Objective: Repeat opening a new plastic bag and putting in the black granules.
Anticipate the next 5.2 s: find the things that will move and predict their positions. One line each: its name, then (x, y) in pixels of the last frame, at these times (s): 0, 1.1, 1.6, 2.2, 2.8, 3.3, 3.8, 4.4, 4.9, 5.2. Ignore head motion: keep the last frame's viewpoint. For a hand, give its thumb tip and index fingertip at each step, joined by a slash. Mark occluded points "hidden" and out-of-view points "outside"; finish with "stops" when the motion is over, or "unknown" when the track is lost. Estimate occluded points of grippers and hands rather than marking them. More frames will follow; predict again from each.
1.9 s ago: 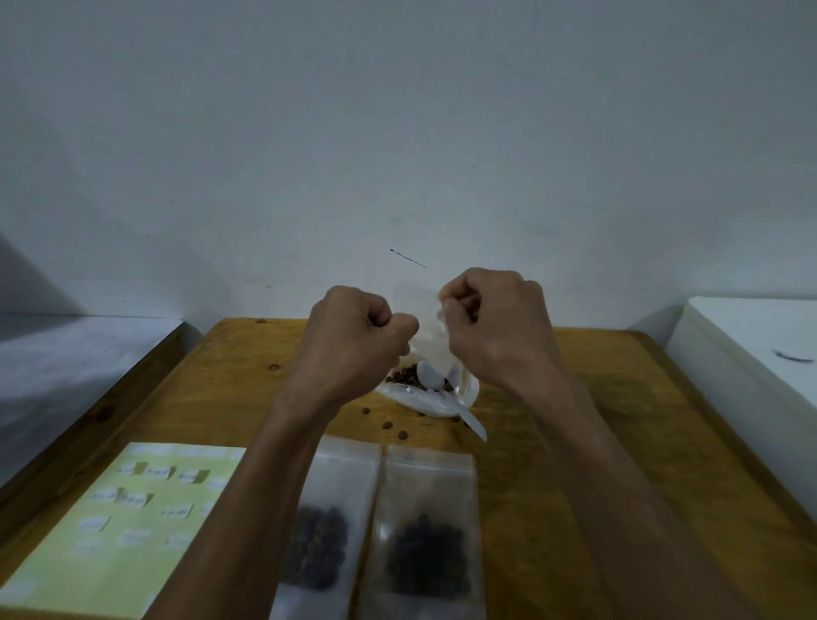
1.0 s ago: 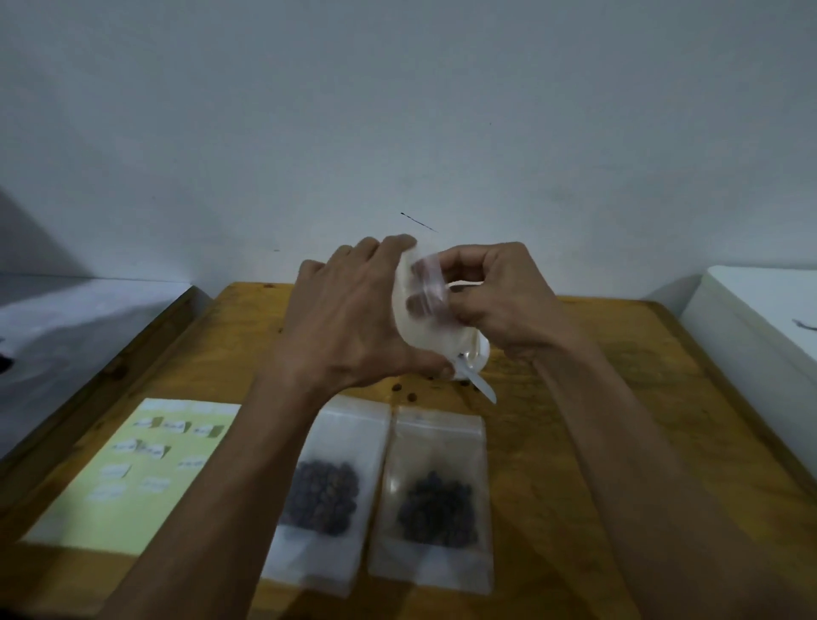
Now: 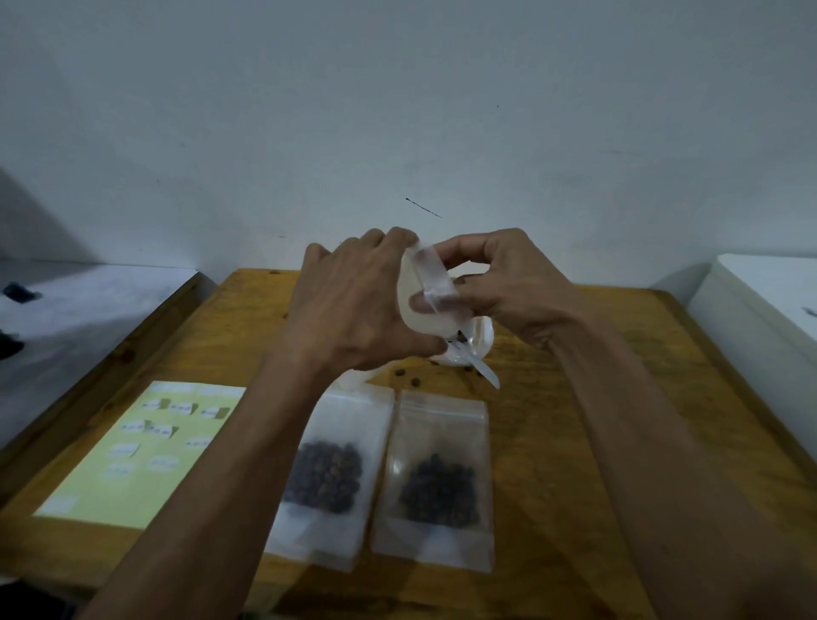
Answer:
translucent zip bag, newly filled with granules: (424, 300) (373, 310) (376, 358) (403, 351) (408, 352) (402, 358) (413, 352) (405, 350) (403, 336) (395, 330)
metal spoon: (477, 363) (477, 363) (473, 301) (467, 315) (461, 327) (464, 321) (464, 344) (495, 306) (490, 277) (479, 240)
white plastic-lined granule tub: (467, 343) (467, 343) (467, 343) (467, 343) (467, 343) (467, 343) (467, 343) (467, 343) (462, 273) (445, 245)
left hand: (460, 341)/(415, 239) (396, 333)/(375, 249) (417, 363)/(401, 303) (430, 367)/(404, 303) (434, 372)/(409, 329) (425, 384)/(400, 340) (435, 381)/(410, 316) (429, 378)/(397, 311) (438, 363)/(398, 295) (433, 352)/(385, 284)
right hand: (417, 302)/(417, 269) (482, 316)/(497, 326) (497, 331)/(496, 341) (467, 378)/(466, 376) (469, 377)/(469, 377) (478, 368)/(477, 378) (470, 369)/(472, 370) (517, 333)/(522, 337) (497, 301)/(501, 314) (508, 290)/(504, 289)

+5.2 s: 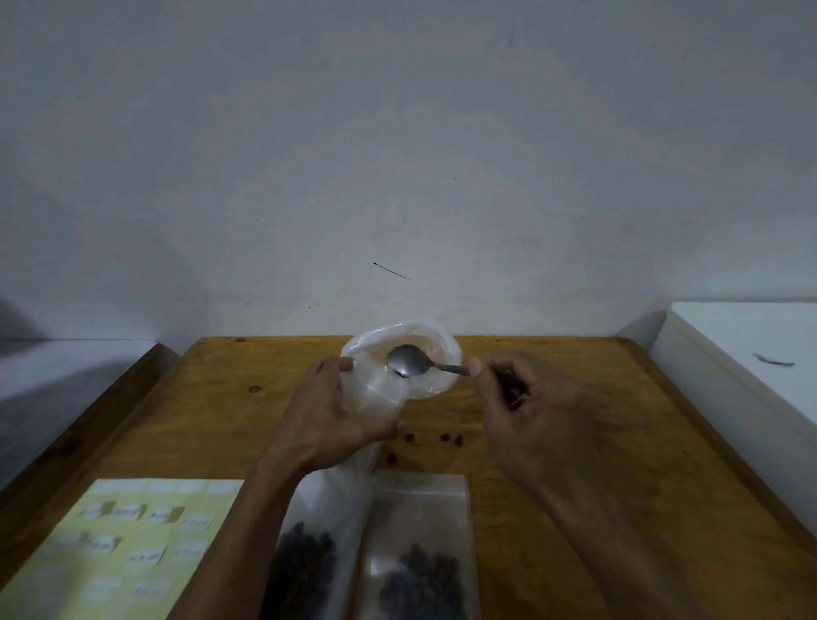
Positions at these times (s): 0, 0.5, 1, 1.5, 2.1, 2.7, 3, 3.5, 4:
translucent zip bag, newly filled with granules: (365, 407) (374, 423) (376, 417) (376, 417) (369, 410) (374, 426) (374, 426) (372, 421) (364, 427)
metal spoon: (434, 366) (434, 394) (437, 396) (432, 404) (439, 428) (450, 396) (454, 407) (451, 397) (441, 394)
white plastic-lined granule tub: (402, 358) (406, 390) (408, 389) (408, 392) (403, 392) (408, 393) (405, 396) stops
left hand: (406, 429)/(353, 356) (408, 455)/(369, 373) (408, 451)/(366, 370) (410, 453)/(371, 371) (398, 446)/(358, 371) (411, 453)/(363, 388) (413, 451)/(361, 392) (407, 452)/(369, 376) (399, 457)/(364, 382)
right hand: (476, 367)/(472, 366) (446, 402)/(443, 413) (455, 417)/(449, 421) (447, 423)/(439, 434) (456, 433)/(449, 440) (478, 403)/(474, 412) (485, 413)/(479, 425) (494, 395)/(491, 407) (471, 391)/(469, 396)

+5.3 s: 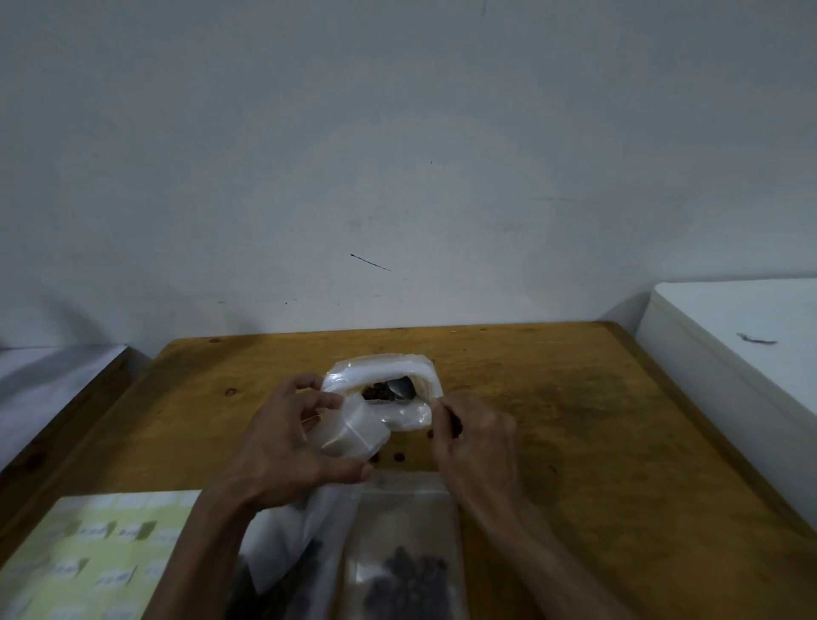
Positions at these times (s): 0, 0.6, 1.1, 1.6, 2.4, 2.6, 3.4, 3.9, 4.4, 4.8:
translucent zip bag, newly filled with granules: (338, 441) (344, 443) (350, 431) (336, 436) (338, 435) (338, 433) (341, 427) (339, 425) (347, 419) (342, 420)
metal spoon: (414, 394) (419, 395) (414, 411) (414, 404) (425, 395) (426, 397) (414, 386) (406, 399) (412, 404) (406, 408)
left hand: (372, 482)/(334, 379) (385, 487)/(349, 395) (386, 478)/(357, 368) (366, 486)/(342, 398) (372, 465)/(331, 392) (373, 463)/(332, 390) (376, 455)/(336, 372) (373, 479)/(335, 372) (377, 463)/(342, 368) (363, 461)/(339, 372)
right hand: (438, 405)/(432, 415) (446, 402)/(441, 430) (431, 420)/(424, 427) (438, 417)/(431, 421) (462, 398)/(457, 410) (465, 396)/(463, 407) (427, 403)/(425, 414) (434, 414)/(427, 441) (432, 419)/(429, 436) (430, 412)/(432, 426)

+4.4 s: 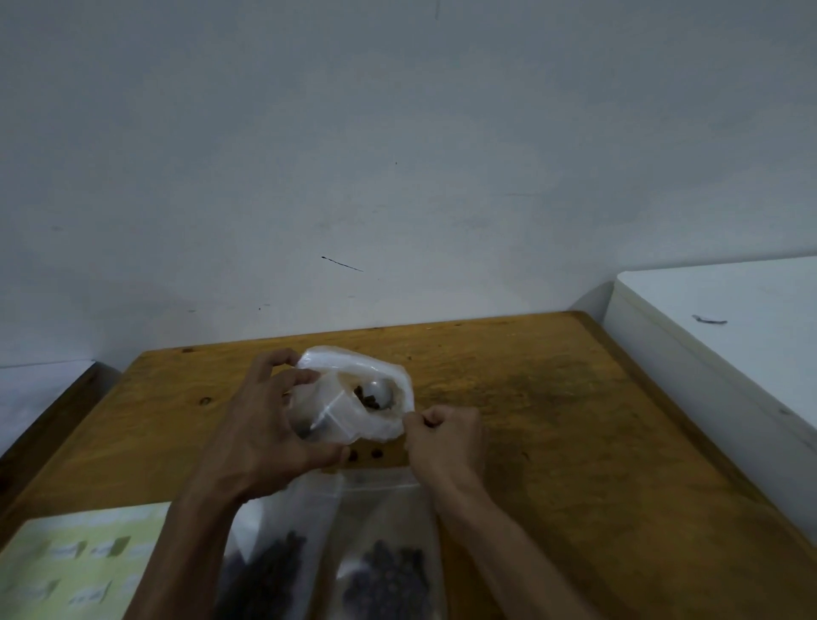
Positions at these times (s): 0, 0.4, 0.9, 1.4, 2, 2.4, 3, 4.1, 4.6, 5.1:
translucent zip bag, newly filled with granules: (322, 418) (317, 419) (324, 415) (304, 420) (314, 410) (310, 412) (324, 406) (341, 390) (360, 436) (348, 458)
metal spoon: (387, 400) (381, 404) (380, 407) (378, 409) (401, 382) (388, 360) (450, 332) hidden hidden hidden
white plastic-lined granule tub: (356, 391) (353, 396) (351, 399) (340, 397) (349, 381) (348, 375) (365, 375) hidden hidden (331, 379)
left hand: (352, 459)/(315, 368) (339, 458)/(312, 372) (345, 461)/(328, 373) (328, 458)/(302, 376) (348, 439)/(308, 370) (349, 436)/(311, 360) (365, 410)/(307, 346) (314, 351)/(301, 342) (342, 375)/(353, 384) (314, 392)/(330, 402)
right hand: (407, 414)/(404, 430) (405, 407)/(407, 420) (394, 422)/(394, 440) (401, 416)/(399, 431) (429, 388)/(424, 401) (428, 356)/(432, 372) (485, 329)/(473, 343) (362, 323)/(357, 331) (357, 378)/(369, 359) (368, 381)/(372, 357)

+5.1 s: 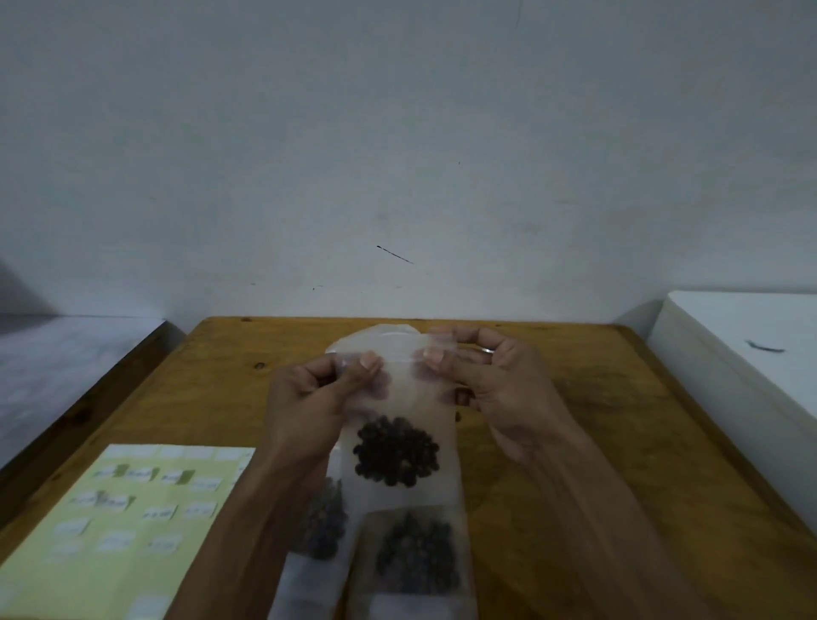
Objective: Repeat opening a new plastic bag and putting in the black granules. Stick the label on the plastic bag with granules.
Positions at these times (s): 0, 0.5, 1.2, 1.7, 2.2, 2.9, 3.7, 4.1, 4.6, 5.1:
translucent zip bag, newly filled with granules: (400, 422) (260, 438) outside outside outside (5, 533) (117, 489) (140, 443) (209, 356) (222, 359)
small white label sticker: hidden hidden hidden hidden (199, 510) (160, 461) (125, 440) (144, 391) (212, 325) (227, 337)
left hand: (378, 357)/(387, 371) (191, 365)/(228, 361) outside outside outside outside (118, 435)/(123, 425) (131, 392)/(131, 385) (202, 359)/(193, 343) (212, 350)/(194, 334)
right hand: (423, 356)/(427, 335) (268, 345)/(283, 325) (199, 476)/(227, 488) (210, 483)/(227, 494) (209, 483)/(220, 503) (166, 458)/(174, 461) (122, 435)/(142, 417) (131, 400)/(170, 364) (219, 353)/(241, 332) (233, 348)/(258, 331)

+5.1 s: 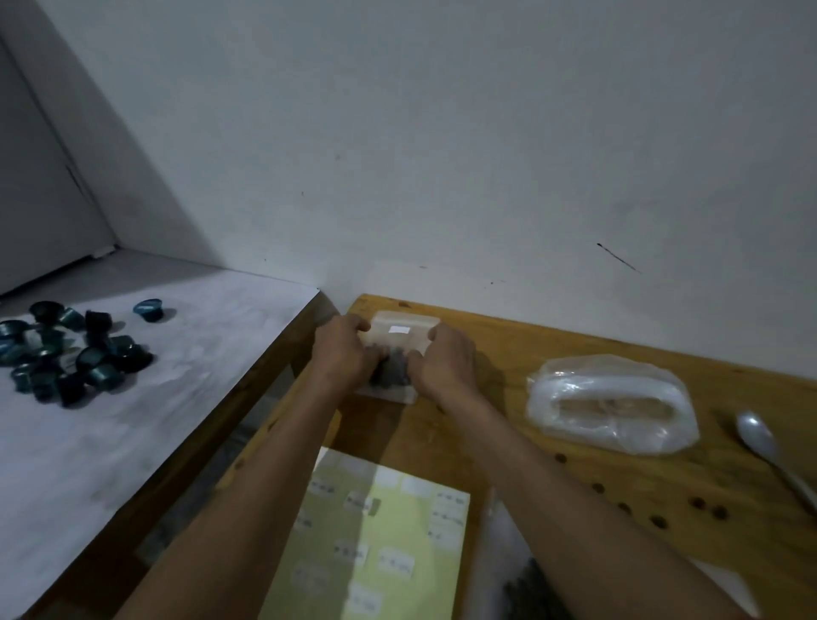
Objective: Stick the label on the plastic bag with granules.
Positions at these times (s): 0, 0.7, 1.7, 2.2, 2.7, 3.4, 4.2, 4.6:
translucent zip bag, newly filled with granules: (396, 357) (423, 440) stops
translucent zip bag of black granules: (521, 585) (523, 589) (384, 505) (223, 544) (240, 547) (339, 553) (371, 472) (372, 415)
small white label sticker: hidden (366, 532) (366, 532) (366, 532) (358, 519) (301, 518) (357, 432) (368, 374)
left hand: (385, 343)/(364, 319) (548, 541)/(504, 526) (356, 445)/(383, 453) (109, 496)/(153, 495) (153, 487)/(192, 496) (294, 480)/(329, 488) (357, 414)/(355, 403) (355, 362)/(356, 366)
right hand: (409, 346)/(432, 328) (568, 554)/(578, 492) (424, 421)/(429, 423) (387, 514)/(413, 523) (366, 492)/(407, 517) (308, 482)/(339, 515) (362, 431)/(386, 389) (411, 496)/(417, 424)

